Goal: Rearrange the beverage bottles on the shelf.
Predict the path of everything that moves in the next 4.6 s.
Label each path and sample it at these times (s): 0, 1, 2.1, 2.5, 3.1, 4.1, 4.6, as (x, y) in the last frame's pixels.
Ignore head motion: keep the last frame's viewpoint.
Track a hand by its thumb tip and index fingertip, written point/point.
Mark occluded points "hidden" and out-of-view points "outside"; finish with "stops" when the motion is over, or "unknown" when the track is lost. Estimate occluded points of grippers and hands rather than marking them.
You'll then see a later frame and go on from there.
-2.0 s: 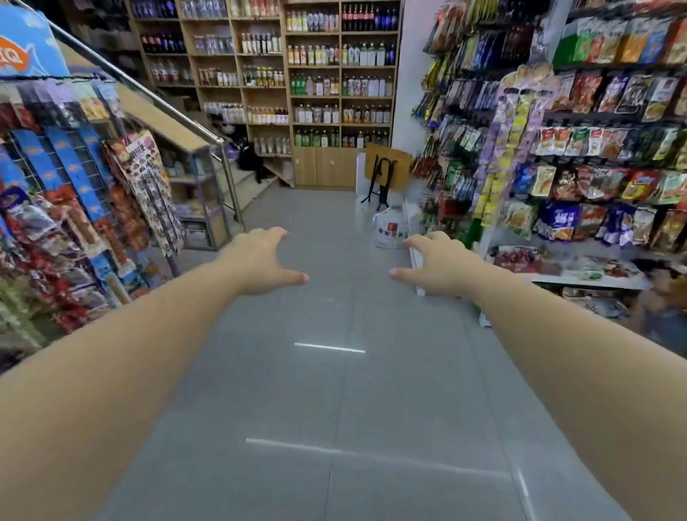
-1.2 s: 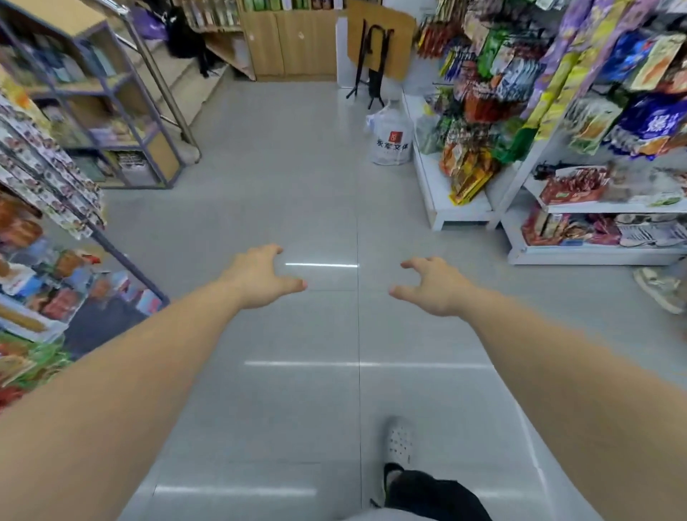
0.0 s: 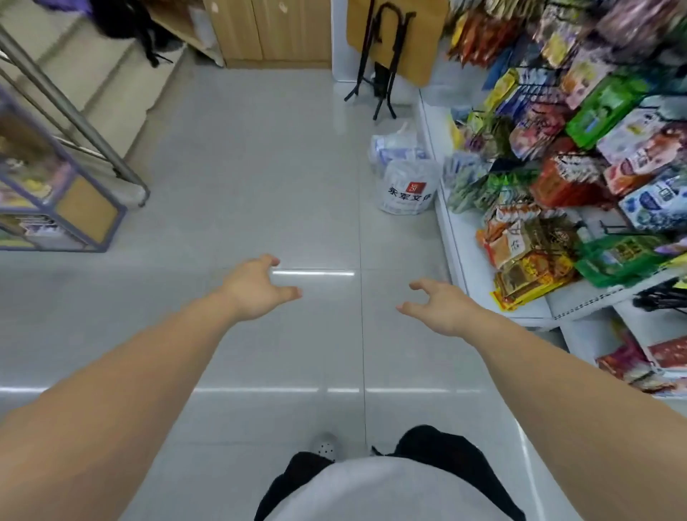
left hand: (303, 290)/(277, 262) (324, 68)/(308, 67) outside outside outside outside outside
right hand: (396, 305)/(410, 286) (368, 70)/(377, 73) outside outside outside outside outside

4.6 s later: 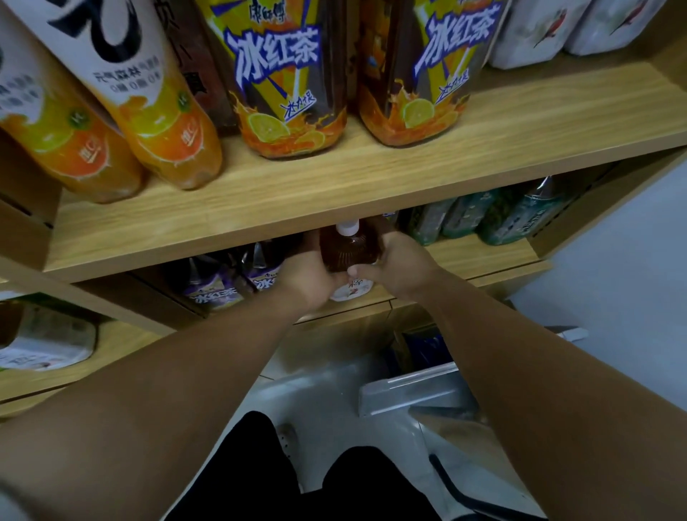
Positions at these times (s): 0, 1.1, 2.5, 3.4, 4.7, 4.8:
dark brown tea bottle with white cap and label: (350, 258) (667, 173) outside outside stops
iced black tea bottle with yellow cap: (279, 64) (279, 64) (279, 64) (272, 25) (300, 98) (288, 129)
iced black tea bottle with yellow cap: (427, 59) (427, 59) (427, 59) (430, 21) (484, 84) (503, 110)
left hand: (355, 273)/(328, 223) outside outside (326, 13)/outside (346, 82)/(239, 6) (339, 125)/(217, 17)
right hand: (351, 272)/(356, 235) outside (679, 29)/outside (443, 71)/outside (482, 111)/outside (509, 143)/outside

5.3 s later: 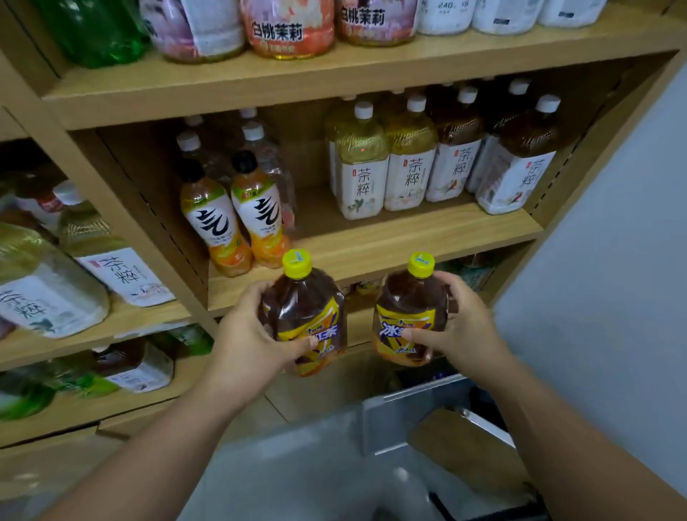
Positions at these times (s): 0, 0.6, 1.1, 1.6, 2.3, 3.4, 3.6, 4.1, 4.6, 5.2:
iced black tea bottle with yellow cap: (305, 315) (340, 348) (347, 327) (350, 328) (344, 306) (343, 300) (343, 300) (343, 299) (342, 309) (342, 309)
iced black tea bottle with yellow cap: (411, 312) (397, 333) (390, 316) (388, 315) (387, 310) (378, 294) (376, 302) stops
left hand: (317, 342)/(287, 285) (345, 368)/(328, 332) (353, 341)/(334, 309) (352, 342)/(331, 311) (351, 336)/(346, 309) (343, 329)/(344, 300) (344, 329)/(346, 298) (343, 333)/(344, 299) (324, 362)/(328, 325) (245, 278)/(205, 212)
right hand: (402, 336)/(424, 277) (391, 349)/(406, 307) (388, 331)/(398, 293) (388, 328)/(390, 295) (392, 323)/(395, 285) (381, 302)/(394, 265) (380, 317)/(375, 285) (381, 320)/(370, 288) (360, 334)/(353, 311) (318, 251)/(314, 215)

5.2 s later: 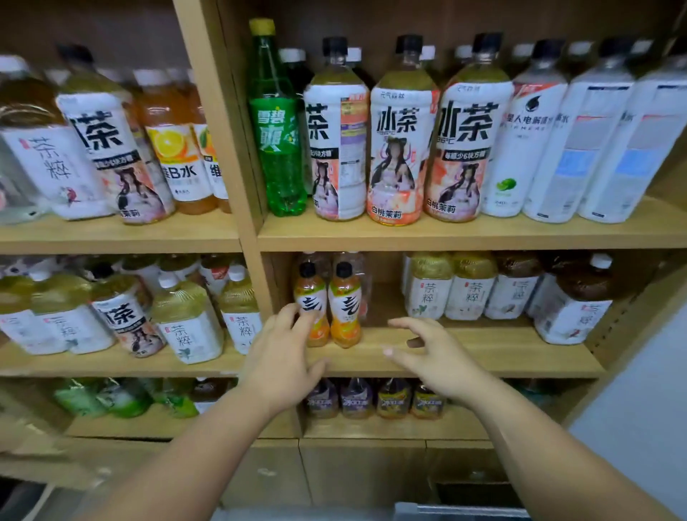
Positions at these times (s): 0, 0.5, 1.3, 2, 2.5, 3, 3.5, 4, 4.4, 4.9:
orange soda bottle with black cap: (310, 304) (313, 300) (326, 311) (308, 340) (198, 310) (95, 272) (148, 214) (151, 186) (162, 183) (182, 176)
orange soda bottle with black cap: (346, 305) (346, 305) (350, 309) (363, 324) (243, 281) (115, 236) (180, 160) (191, 160) (199, 160) (206, 158)
left hand: (330, 357)/(315, 306) (327, 320)/(309, 276) (323, 299)/(312, 288) (325, 328)/(304, 291) (175, 288)/(141, 241) outside outside (22, 137)/outside (66, 184)/outside (76, 195)/(14, 138)
right hand: (384, 350)/(386, 322) (349, 311)/(359, 283) (339, 306)/(347, 292) (348, 326)/(362, 290) (207, 274)/(224, 210) (53, 214)/(72, 171) (106, 124)/(163, 77) (141, 136)/(176, 74) (168, 181)/(198, 104) (173, 205)/(202, 143)

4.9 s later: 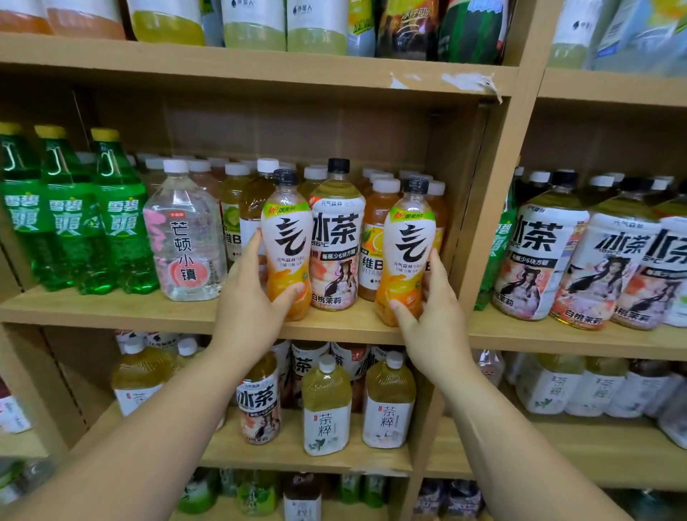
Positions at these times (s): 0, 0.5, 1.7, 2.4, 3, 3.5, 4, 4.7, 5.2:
orange soda bottle with black cap: (287, 246) (285, 229) stops
yellow tea bottle with white leaf-print label: (326, 407) (326, 407) (319, 411) (332, 436) (507, 479) (578, 428) (568, 422) (567, 414) (575, 397)
yellow tea bottle with white floral label: (389, 402) (389, 402) (377, 411) (435, 482) (578, 491) (662, 447) (633, 420) (617, 402) (610, 401)
left hand: (301, 283)/(258, 228) (310, 414)/(293, 373) (329, 427)/(305, 376) (341, 455)/(323, 396) (518, 511)/(502, 436) (597, 449)/(559, 392) (584, 441)/(543, 390) (583, 430)/(545, 394) (586, 408)/(549, 361)
right hand: (392, 298)/(434, 245) (373, 402)/(377, 375) (366, 417)/(390, 377) (435, 497)/(440, 433) (570, 496)/(576, 444) (662, 445)/(660, 399) (642, 426)/(644, 388) (632, 404)/(636, 369) (627, 404)/(632, 396)

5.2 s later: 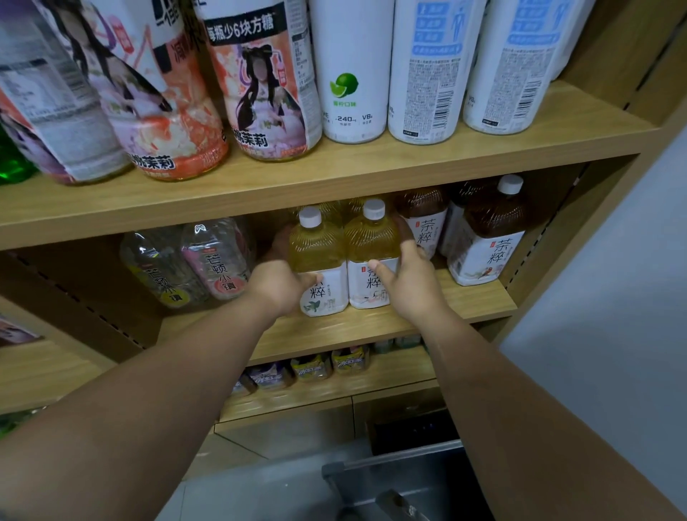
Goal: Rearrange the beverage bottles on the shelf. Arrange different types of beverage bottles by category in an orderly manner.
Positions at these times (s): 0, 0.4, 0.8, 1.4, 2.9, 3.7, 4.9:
yellow tea bottle with white leaf-print label: (318, 263) (319, 261) (318, 259) (316, 258) hidden hidden (216, 310)
yellow tea bottle with white floral label: (372, 256) (373, 251) (372, 251) (372, 250) hidden hidden (259, 309)
dark brown tea bottle with white cap and label: (82, 414) (82, 414) (82, 414) (82, 414) (82, 414) (70, 422) (143, 452)
left hand: (322, 274)/(291, 225) (322, 272)/(289, 226) (325, 271)/(297, 229) (323, 274)/(296, 234) outside (48, 450)/(54, 413) (146, 487)/(144, 406)
right hand: (373, 259)/(392, 245) (375, 256)/(396, 228) (377, 260)/(395, 249) (371, 263)/(395, 239) (47, 448)/(69, 424) (54, 429)/(61, 416) (127, 436)/(123, 407)

